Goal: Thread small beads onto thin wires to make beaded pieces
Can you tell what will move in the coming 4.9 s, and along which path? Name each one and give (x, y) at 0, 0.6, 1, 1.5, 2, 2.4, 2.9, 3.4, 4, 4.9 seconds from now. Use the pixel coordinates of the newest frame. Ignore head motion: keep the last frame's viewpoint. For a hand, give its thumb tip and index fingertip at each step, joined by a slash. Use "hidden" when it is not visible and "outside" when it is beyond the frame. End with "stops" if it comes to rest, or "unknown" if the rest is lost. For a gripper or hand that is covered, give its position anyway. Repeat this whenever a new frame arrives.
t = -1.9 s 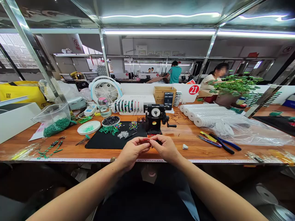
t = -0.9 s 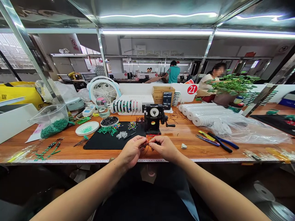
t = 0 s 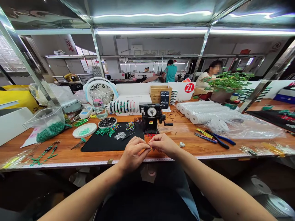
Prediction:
thin dark wire with beads: (150, 147) (147, 147) (146, 148) (146, 148) (147, 142) (148, 141) (148, 143) (145, 146) (144, 146) (144, 144)
left hand: (149, 149)/(152, 149) (148, 143)/(147, 145) (148, 144)/(145, 143) (144, 146)/(145, 148) (150, 140)/(148, 146) (147, 140)/(147, 143) (146, 146)/(150, 141) (146, 145)/(145, 148) (143, 146)/(144, 150) (145, 148)/(146, 153)
right hand: (151, 145)/(151, 148) (150, 148)/(150, 153) (149, 149)/(150, 155) (151, 150)/(151, 154) (150, 149)/(147, 151) (149, 145)/(147, 148) (150, 145)/(147, 148) (149, 144)/(149, 147) (150, 151)/(143, 149) (145, 146)/(141, 148)

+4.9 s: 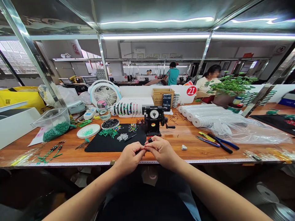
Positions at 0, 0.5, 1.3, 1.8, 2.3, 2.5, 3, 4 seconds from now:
thin dark wire with beads: (146, 145) (148, 147) (147, 148) (150, 146) (150, 146) (153, 146) (145, 187) (148, 164)
left hand: (147, 149)/(148, 155) (145, 152)/(149, 153) (148, 148)/(146, 152) (149, 145)/(149, 147) (150, 145)/(149, 150) (152, 144)/(151, 149) (148, 187)/(143, 193) (147, 163)/(147, 164)
right hand: (147, 147)/(143, 150) (150, 144)/(149, 146) (149, 146)/(148, 149) (154, 137)/(156, 141) (156, 137)/(157, 141) (156, 139)/(156, 142) (149, 177)/(148, 181) (151, 162)/(146, 165)

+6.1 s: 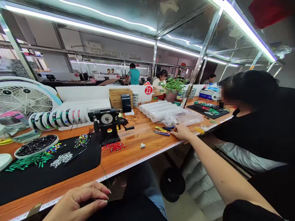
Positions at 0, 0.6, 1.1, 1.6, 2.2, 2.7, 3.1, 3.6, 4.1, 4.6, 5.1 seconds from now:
thin dark wire with beads: (109, 192) (106, 199) (101, 196) outside (91, 199) (81, 198) (83, 197) (85, 200) (85, 198) (88, 218) hidden
blue-handled pliers: (171, 129) (170, 132) (162, 141) (141, 158) (97, 197) (93, 209) (97, 205) (96, 209) (95, 211) (91, 220) (168, 131)
left hand: (108, 200)/(109, 204) (110, 197)/(109, 203) (102, 198)/(102, 205) outside (90, 199)/(84, 212) (82, 197)/(86, 202) (82, 199)/(88, 187) (78, 202)/(82, 194) (82, 198)/(83, 207) outside unknown
right hand: (170, 132)/(175, 132) (171, 134)/(172, 135) (165, 139)/(158, 146) unknown

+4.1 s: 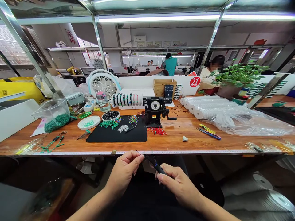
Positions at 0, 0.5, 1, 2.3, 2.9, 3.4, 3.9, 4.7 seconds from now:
thin dark wire with beads: (144, 157) (149, 170) hidden (184, 135) (189, 129) (189, 126) (185, 126) (185, 118)
blue-handled pliers: (158, 168) (160, 171) (224, 129) (236, 130) stops
purple thread snips: (210, 134) (210, 134) (210, 134) (208, 124) (211, 127) (211, 118) (226, 125) (226, 125)
yellow lighter: (207, 129) (207, 129) (207, 129) (207, 129) (207, 129) (205, 126) (202, 124) (189, 121)
left hand: (143, 156)/(142, 161) (150, 174)/(142, 178) unknown
right hand: (160, 175)/(166, 186) (163, 180)/(175, 189) (219, 132)/(222, 138) (187, 129)/(189, 136) (192, 130)/(190, 139) (197, 123)/(197, 127) (203, 125)/(205, 124) (190, 116)/(187, 124)

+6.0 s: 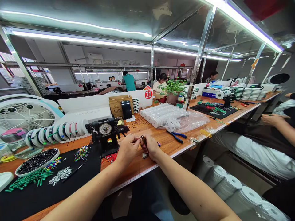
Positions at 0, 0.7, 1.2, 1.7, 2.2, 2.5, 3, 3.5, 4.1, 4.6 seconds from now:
thin dark wire with beads: (139, 138) (139, 138) (139, 139) (139, 138) (139, 138) (135, 146) (109, 173) (83, 215) outside outside
yellow lighter: (143, 141) (143, 141) (143, 140) (143, 140) (144, 141) (146, 140) (161, 133) (164, 144) stops
left hand: (139, 139)/(141, 143) (139, 139)/(141, 143) (139, 139)/(141, 143) (139, 139)/(141, 143) (139, 139)/(140, 142) (133, 146)/(132, 148) (108, 170)/(109, 171) (72, 214)/(78, 216) outside outside
right hand: (144, 136)/(143, 143) (144, 136)/(143, 143) (144, 135)/(143, 143) (144, 135)/(143, 143) (144, 134)/(142, 143) (146, 131)/(142, 141) (153, 141)/(153, 141) (89, 217)/outside outside outside

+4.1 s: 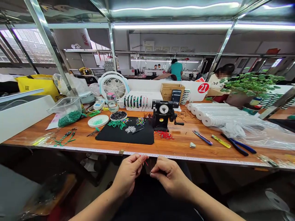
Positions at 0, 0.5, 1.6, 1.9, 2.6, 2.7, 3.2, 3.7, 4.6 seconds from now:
thin dark wire with beads: (148, 163) (156, 166) (157, 158) (156, 158) (152, 160) (152, 160) (149, 159) (132, 155) (122, 155)
left hand: (146, 155)/(147, 161) (157, 166)/(154, 174) (156, 160)/(155, 161) (156, 162)/(151, 168) (152, 163)/(148, 171) (152, 164)/(148, 171) (148, 160)/(146, 168) (130, 156)/(127, 163) (119, 158)/(116, 166)
right hand: (153, 173)/(153, 178) (163, 165)/(157, 162) (161, 154)/(159, 158) (161, 152)/(159, 157) (154, 162)/(152, 168) (154, 162)/(153, 169) (149, 160)/(152, 164) (144, 128)/(143, 129) (144, 126)/(143, 127)

